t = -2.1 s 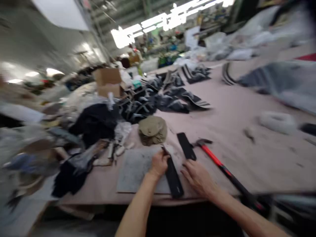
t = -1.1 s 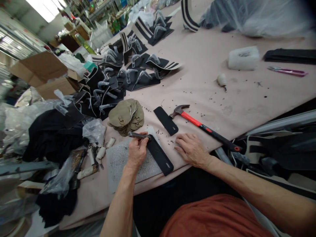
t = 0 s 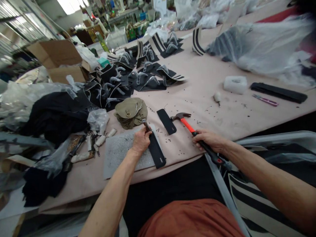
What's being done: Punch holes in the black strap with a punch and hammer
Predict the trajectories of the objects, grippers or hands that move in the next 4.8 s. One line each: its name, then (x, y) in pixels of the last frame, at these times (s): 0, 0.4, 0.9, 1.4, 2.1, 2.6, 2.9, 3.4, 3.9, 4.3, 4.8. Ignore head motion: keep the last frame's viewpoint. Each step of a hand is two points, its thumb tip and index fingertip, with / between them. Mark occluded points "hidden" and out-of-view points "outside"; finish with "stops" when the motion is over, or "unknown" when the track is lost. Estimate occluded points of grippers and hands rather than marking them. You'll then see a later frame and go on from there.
red and black claw hammer: (196, 135) (189, 105) (189, 109) (181, 127) (203, 119) stops
metal hole punch: (147, 128) (145, 129) (144, 129) (145, 131) (146, 129) (123, 128) (122, 134) (121, 134) (121, 135) stops
black strap piece: (156, 150) (156, 150) (156, 150) (156, 150) (156, 150) (156, 150) (161, 142) (167, 101) stops
black strap piece: (166, 122) (166, 122) (166, 122) (166, 122) (166, 122) (166, 122) (166, 122) (163, 123) (155, 137) (147, 136) (150, 145)
left hand: (149, 133)/(151, 131) (145, 135)/(147, 133) (145, 135)/(146, 134) (145, 135)/(146, 133) (147, 133)/(149, 131) (130, 129)/(130, 130) (127, 135)/(130, 135) stops
right hand: (194, 141)/(193, 139) (176, 119)/(184, 126) (167, 122)/(177, 127) (167, 124)/(180, 130) (154, 144)/(160, 141) (157, 142)/(160, 144) (160, 132)/(161, 134) (159, 122)/(165, 118) (145, 133)/(147, 131) (145, 138)/(139, 139) (151, 142)/(148, 133)

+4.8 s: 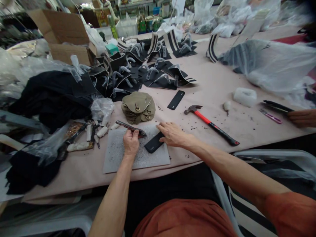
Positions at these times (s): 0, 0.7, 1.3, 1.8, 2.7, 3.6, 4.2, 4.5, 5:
metal hole punch: (131, 128) (133, 124) (149, 121) (153, 121) (158, 120) (157, 122) (154, 120) (156, 121) (155, 118)
black strap piece: (157, 142) (163, 145) (163, 144) (165, 143) (167, 141) (167, 145) (167, 145) (167, 145) (164, 143)
left hand: (137, 129)/(137, 129) (141, 126)/(141, 126) (157, 124)/(157, 124) (160, 123)/(160, 123) (164, 124)/(165, 123) (160, 127)/(161, 126) (160, 127)/(160, 128) (162, 126)/(163, 125) (163, 124)/(164, 123)
right hand: (162, 138)/(159, 128) (166, 139)/(169, 146) (168, 137)/(169, 142) (168, 135)/(170, 140) (170, 136)/(170, 140) (166, 126)/(164, 119) (156, 124)/(155, 124) (165, 128)/(168, 121) (168, 143)/(172, 143)

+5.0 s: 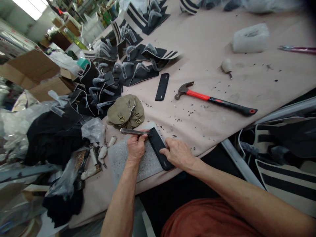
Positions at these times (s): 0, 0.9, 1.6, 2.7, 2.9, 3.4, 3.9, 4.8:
red and black claw hammer: (211, 99) (211, 99) (211, 99) (189, 121) (194, 132) (182, 121) (178, 119) (202, 111)
metal hole punch: (134, 132) (135, 134) (139, 132) (138, 138) stops
left hand: (145, 134)/(147, 132) (146, 134)/(147, 133) (146, 136)/(148, 134) (142, 143)/(142, 143) (142, 143)/(142, 143) (141, 143)/(141, 144) (141, 143)/(141, 144) (143, 142)/(144, 143)
right hand: (162, 150)/(167, 148) (162, 150)/(167, 148) (210, 116)/(218, 106) (181, 141)/(190, 147) (189, 144)/(194, 150) (172, 155)/(193, 151) (151, 183)/(182, 173) (154, 156)/(163, 142)

